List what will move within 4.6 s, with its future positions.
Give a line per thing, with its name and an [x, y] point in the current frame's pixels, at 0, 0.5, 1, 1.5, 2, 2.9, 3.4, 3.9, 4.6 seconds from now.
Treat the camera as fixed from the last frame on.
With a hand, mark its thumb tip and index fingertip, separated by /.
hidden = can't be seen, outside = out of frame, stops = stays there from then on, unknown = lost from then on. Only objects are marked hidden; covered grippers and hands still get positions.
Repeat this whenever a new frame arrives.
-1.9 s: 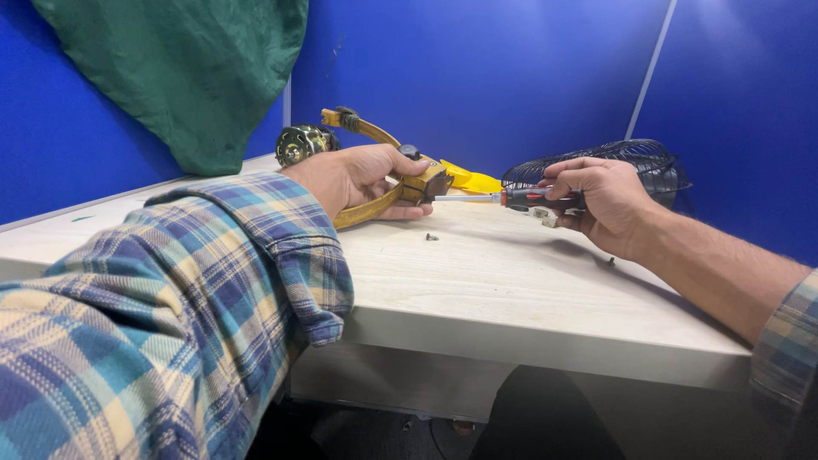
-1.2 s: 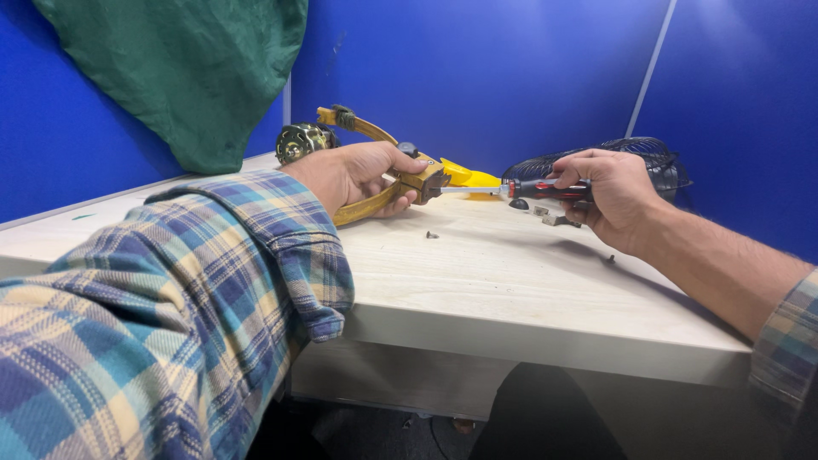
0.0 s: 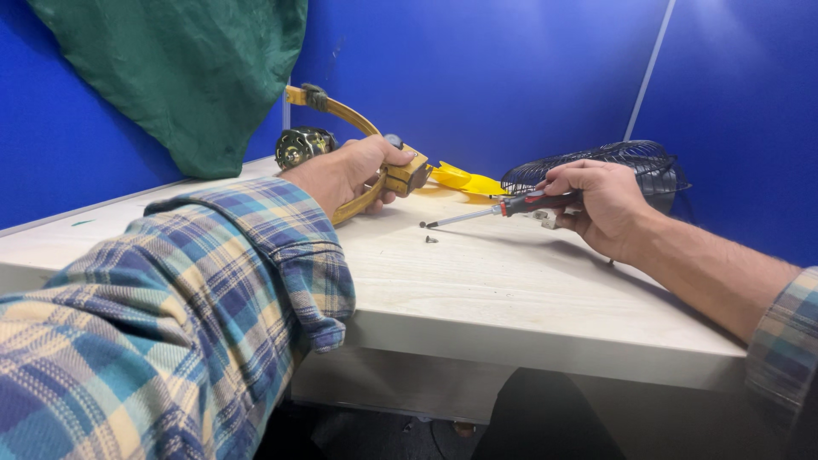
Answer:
yellow curved fan bracket: [401, 172] [427, 193] [431, 197] [433, 197] [431, 191] [435, 193] [437, 195] stops
red and black screwdriver: [516, 204] [524, 206] [532, 197] [528, 201] [526, 202] [524, 205] [523, 207] [528, 208] [520, 215]
dark metal keyhole plate: [419, 176] [445, 197] [449, 201] [451, 202] [447, 196] [451, 196] [453, 201] stops
small dark screw: [424, 225] [434, 230] [439, 220] [437, 230] [433, 228] [436, 229] stops
left hand: [411, 153]/[409, 174] [440, 173]/[436, 193] [442, 178]/[441, 198] [444, 180]/[441, 199] [441, 173]/[435, 192] [443, 173]/[444, 193] [448, 175]/[446, 197] [447, 177]/[445, 202] [448, 179]/[446, 204]
right hand: [552, 186]/[548, 177] [561, 185]/[556, 177] [571, 173]/[570, 172] [566, 178]/[567, 170] [557, 183]/[563, 178] [556, 187]/[562, 187] [554, 188]/[559, 192] [558, 188]/[563, 191] [549, 196]/[549, 205]

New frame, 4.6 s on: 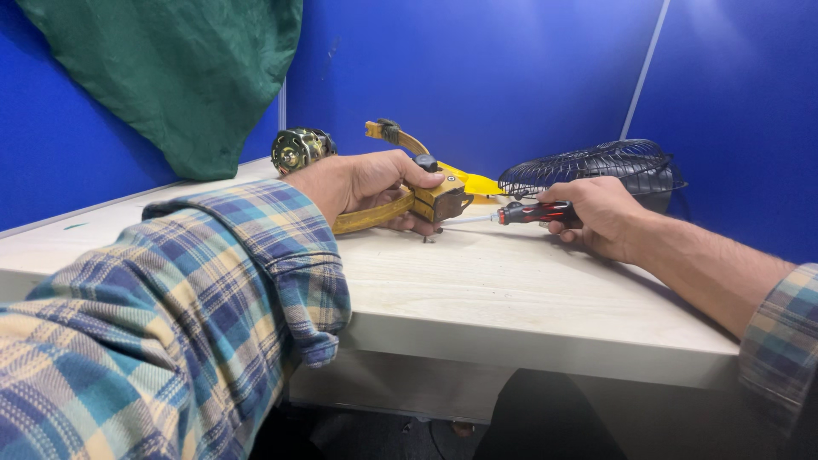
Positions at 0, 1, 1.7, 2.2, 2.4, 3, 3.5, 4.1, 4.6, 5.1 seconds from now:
yellow curved fan bracket: [433, 199] [434, 198] [426, 193] [417, 179] [418, 178] [404, 167] [405, 180] [389, 193] [381, 159] [381, 159]
red and black screwdriver: [515, 215] [515, 221] [505, 217] [494, 212] stops
dark metal keyhole plate: [451, 204] [451, 201] [448, 201] [456, 212] [449, 216] [456, 214] [442, 234] [442, 234] [467, 230] [458, 170]
small dark screw: [437, 230] [420, 233] [420, 233] [420, 233] [420, 233] [420, 233] hidden hidden hidden hidden
left hand: [443, 180]/[441, 205] [442, 175]/[440, 199] [442, 177]/[437, 207] [420, 180]/[418, 189] [415, 182]/[416, 189] [404, 174]/[404, 182] [399, 180]/[397, 187] [390, 172]/[370, 157] [460, 236]/[462, 211] [446, 180]/[445, 174]
right hand: [544, 195]/[543, 205] [532, 222]/[536, 213] [465, 208]/[473, 207] [476, 211]/[468, 200] [469, 211]/[463, 211] [476, 211]/[471, 210] [452, 220]/[436, 212] [460, 224]/[450, 220] [488, 194]/[492, 187] [488, 192]/[491, 186]

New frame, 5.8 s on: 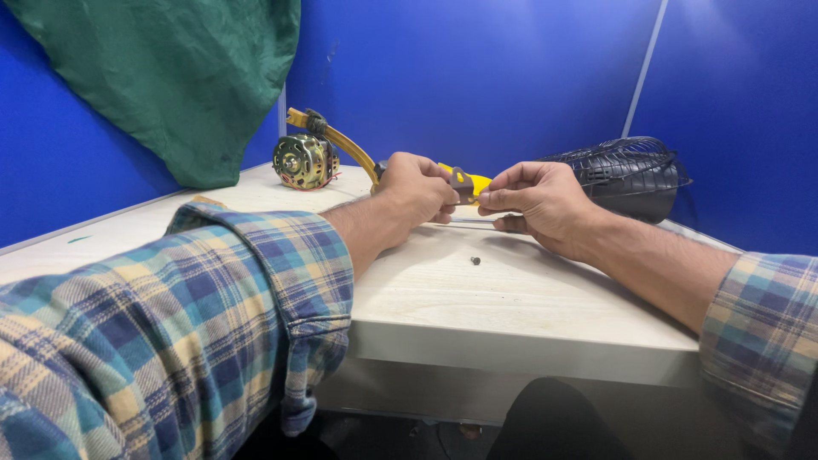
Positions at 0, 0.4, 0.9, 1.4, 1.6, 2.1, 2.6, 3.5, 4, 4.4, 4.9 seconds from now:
dark metal keyhole plate: [461, 188] [469, 186] [481, 188] [485, 189] [484, 188] [481, 191] [479, 191] [473, 195] [557, 190] [591, 207] [589, 228]
small dark screw: [476, 261] [476, 261] [476, 261] [471, 251] [468, 251] [468, 225] [467, 201] hidden hidden hidden hidden
left hand: [456, 197]/[453, 185] [464, 198]/[461, 189] [468, 203]/[466, 192] [477, 249]/[481, 245] [484, 244]/[481, 244] [463, 229]/[468, 225] [465, 206]/[467, 195] [460, 207]/[458, 199] [459, 207]/[458, 206] [453, 210]/[451, 209] [448, 218]/[450, 217]
right hand: [486, 197]/[490, 191] [486, 200]/[491, 194] [484, 205]/[484, 205] [491, 199]/[492, 201] [490, 200]/[493, 203] [488, 200]/[489, 204] [482, 203]/[482, 205] [478, 212]/[481, 208] [570, 197]/[568, 198] [607, 217]/[604, 220] [595, 213]/[596, 219]

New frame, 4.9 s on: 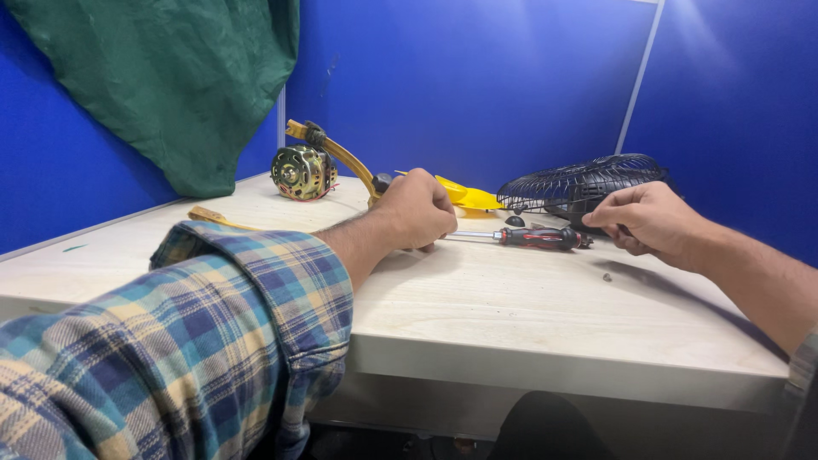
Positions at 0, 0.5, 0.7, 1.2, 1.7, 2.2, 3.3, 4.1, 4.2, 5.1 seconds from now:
yellow curved fan bracket: [376, 192] [376, 192] [376, 192] [376, 192] [392, 206] [438, 198] [478, 173] [473, 196] stops
left hand: [445, 227]/[447, 226] [457, 240]/[466, 235] [454, 236]/[468, 238] [454, 241]/[462, 238] [397, 162]/[392, 161] [419, 204]/[423, 175] [454, 186]/[459, 157] [464, 223]/[475, 175] [461, 224]/[467, 172] [478, 179]/[467, 149]
right hand: [590, 222]/[591, 228] [599, 264]/[604, 265] [599, 265]/[609, 266] [619, 183]/[617, 188] [528, 255]/[527, 240] [527, 222]/[530, 209] [487, 198]/[500, 178] [491, 213]/[497, 181] [490, 213]/[498, 183] [496, 191]/[478, 205]

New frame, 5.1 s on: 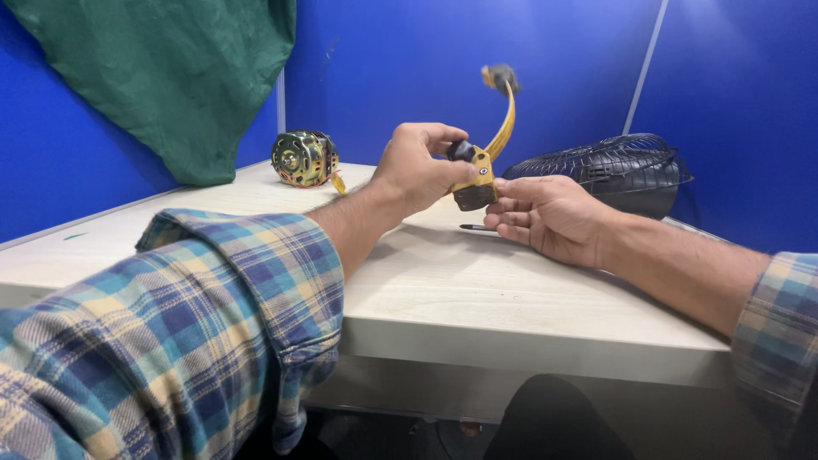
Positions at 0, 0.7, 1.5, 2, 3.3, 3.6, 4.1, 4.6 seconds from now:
yellow curved fan bracket: [474, 175] [387, 48] [453, 43] [460, 104] [511, 153] [512, 166] [419, 182] [418, 181]
red and black screwdriver: [483, 227] [534, 231] [555, 178] [554, 178] [540, 216] [549, 223] [529, 198] [513, 206]
left hand: [481, 167]/[470, 137] outside [445, 23]/[446, 15] [467, 74]/[459, 80] [612, 69]/[588, 77] [507, 101]/[479, 147] [425, 150]/[426, 177] [418, 153]/[414, 175]
right hand: [499, 180]/[482, 194] [536, 233]/[536, 216] [561, 168]/[545, 159] [555, 194]/[545, 163] [517, 160]/[509, 171] [520, 173]/[505, 186] [538, 206]/[540, 189] [532, 203]/[536, 199]

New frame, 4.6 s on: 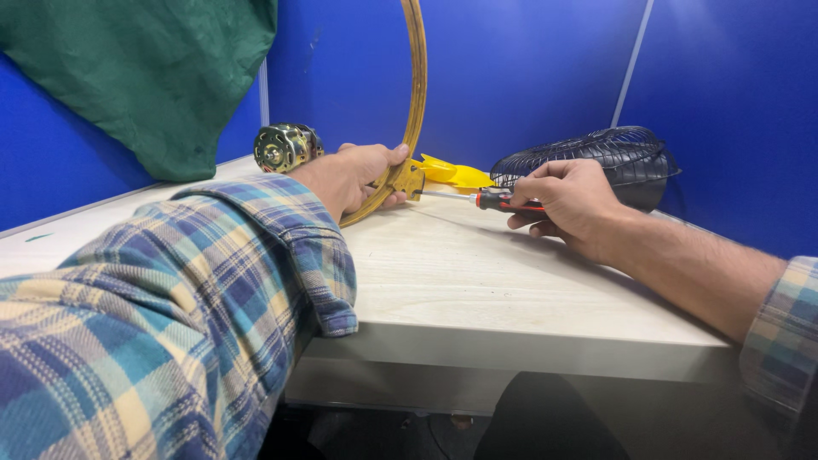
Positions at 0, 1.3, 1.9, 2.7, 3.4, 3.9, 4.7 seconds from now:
yellow curved fan bracket: [404, 176] [406, 182] [429, 178] [438, 175] [443, 169] [445, 164] [453, 169]
red and black screwdriver: [496, 199] [488, 218] [519, 230] [525, 238] [517, 241] [507, 245] [516, 245]
left hand: [403, 149]/[399, 170] [412, 152]/[390, 169] [434, 147]/[421, 170] [442, 141]/[433, 161] [449, 139]/[442, 161] [449, 128]/[444, 155] [460, 137]/[449, 160]
right hand: [515, 196]/[519, 192] [492, 207]/[495, 215] [447, 211]/[462, 209] [454, 211]/[464, 215] [447, 196]/[473, 212] [454, 197]/[463, 201] [451, 194]/[467, 203]

